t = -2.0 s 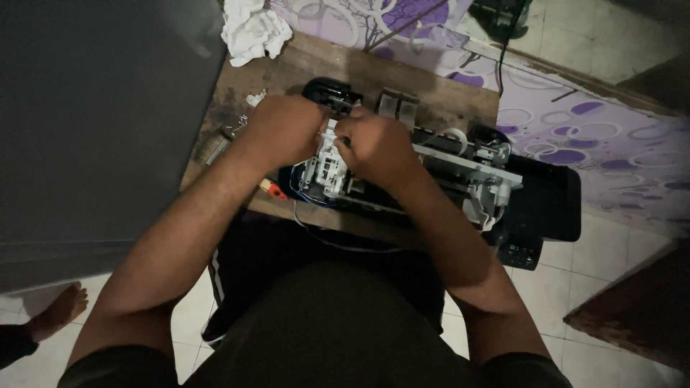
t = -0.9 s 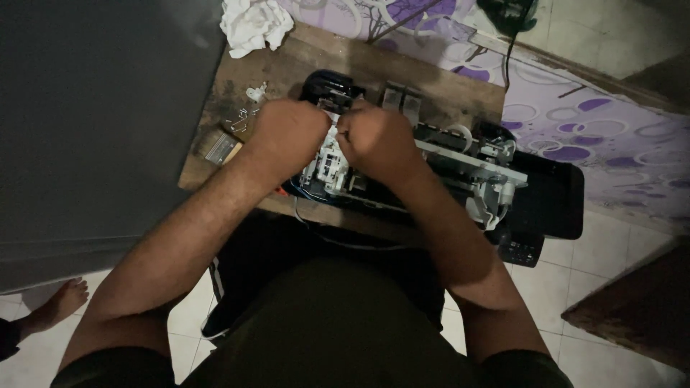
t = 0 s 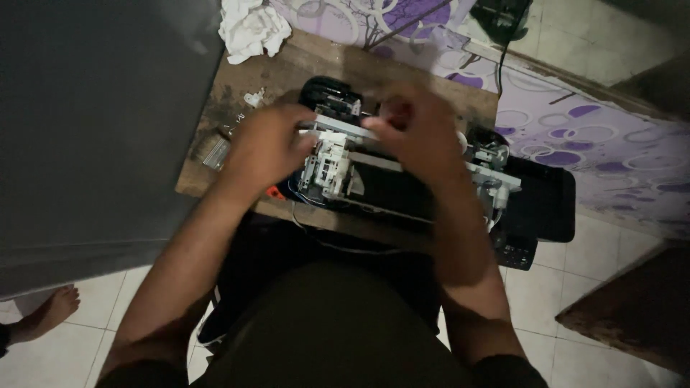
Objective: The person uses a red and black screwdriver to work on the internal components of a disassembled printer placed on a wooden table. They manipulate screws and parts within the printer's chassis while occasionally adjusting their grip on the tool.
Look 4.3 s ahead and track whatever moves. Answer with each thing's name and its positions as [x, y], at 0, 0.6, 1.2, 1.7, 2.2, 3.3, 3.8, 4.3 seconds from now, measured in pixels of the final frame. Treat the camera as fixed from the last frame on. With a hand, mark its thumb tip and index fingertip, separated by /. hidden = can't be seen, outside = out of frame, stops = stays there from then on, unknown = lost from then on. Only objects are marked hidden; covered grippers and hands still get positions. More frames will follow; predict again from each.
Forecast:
red and black screwdriver: hidden [480, 255] [442, 194] [441, 134] [491, 179] [504, 178] [525, 198] [508, 190]
left hand: [307, 141]/[312, 121] [409, 279]/[415, 248] [386, 248]/[384, 242] [272, 156]/[275, 109] [291, 154]/[303, 111] [288, 146]/[305, 119] [265, 154]/[273, 112] [238, 140]/[262, 132]
right hand: [370, 129]/[388, 103] [531, 232]/[545, 224] [401, 218]/[414, 170] [426, 155]/[435, 114] [477, 194]/[485, 163] [487, 191]/[499, 159] [508, 208]/[522, 178] [489, 202]/[502, 175]

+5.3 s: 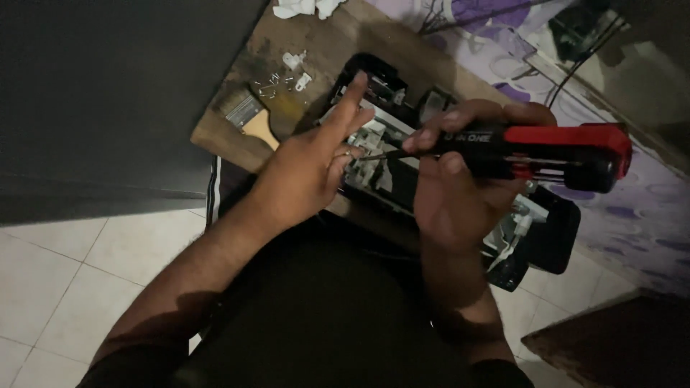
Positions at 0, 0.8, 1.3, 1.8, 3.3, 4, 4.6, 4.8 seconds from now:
red and black screwdriver: [512, 151] [473, 108] [486, 114] [494, 190] [504, 169] [474, 131] [436, 114] [423, 119]
small metal screw: [353, 157] [352, 138] [358, 133] [364, 144] [377, 158] [366, 153] hidden hidden
left hand: [348, 161]/[356, 81] [350, 152]/[344, 62] [354, 151]/[347, 62] [363, 157]/[342, 62] [370, 164]/[381, 111] [368, 154]/[379, 97] [378, 157]/[373, 146] [376, 158]/[366, 150]
right hand: [448, 152]/[506, 116] [412, 115]/[466, 78] [421, 117]/[481, 79] [446, 199]/[450, 155] [447, 161]/[456, 151] [423, 114]/[425, 121] [390, 105]/[382, 119] [376, 112]/[374, 120]

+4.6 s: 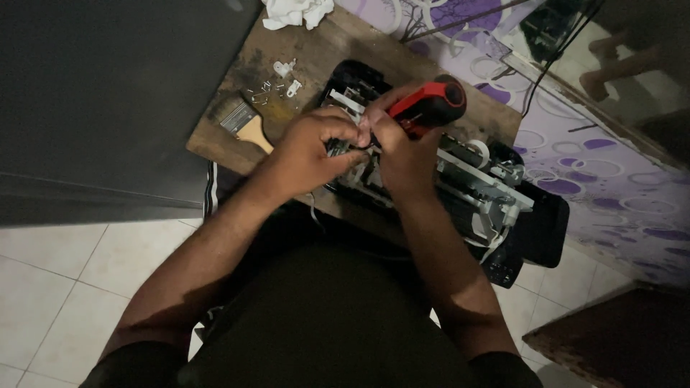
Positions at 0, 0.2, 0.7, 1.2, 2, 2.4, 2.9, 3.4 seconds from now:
red and black screwdriver: [418, 110] [407, 115] [389, 115] [381, 128] [372, 132] [369, 135] [362, 141] [368, 148]
left hand: [368, 154]/[363, 144] [366, 156]/[356, 149] [360, 161]/[358, 153] [361, 168]/[354, 159] [350, 171]/[343, 164] [350, 173]/[342, 166] [356, 182]/[358, 126] [359, 167]/[368, 135]
right hand: [375, 103]/[368, 117] [363, 110]/[362, 119] [348, 119]/[354, 117] [346, 130]/[356, 124] [341, 135]/[350, 132] [337, 142]/[348, 129] [332, 149]/[345, 114] [343, 160]/[350, 122]

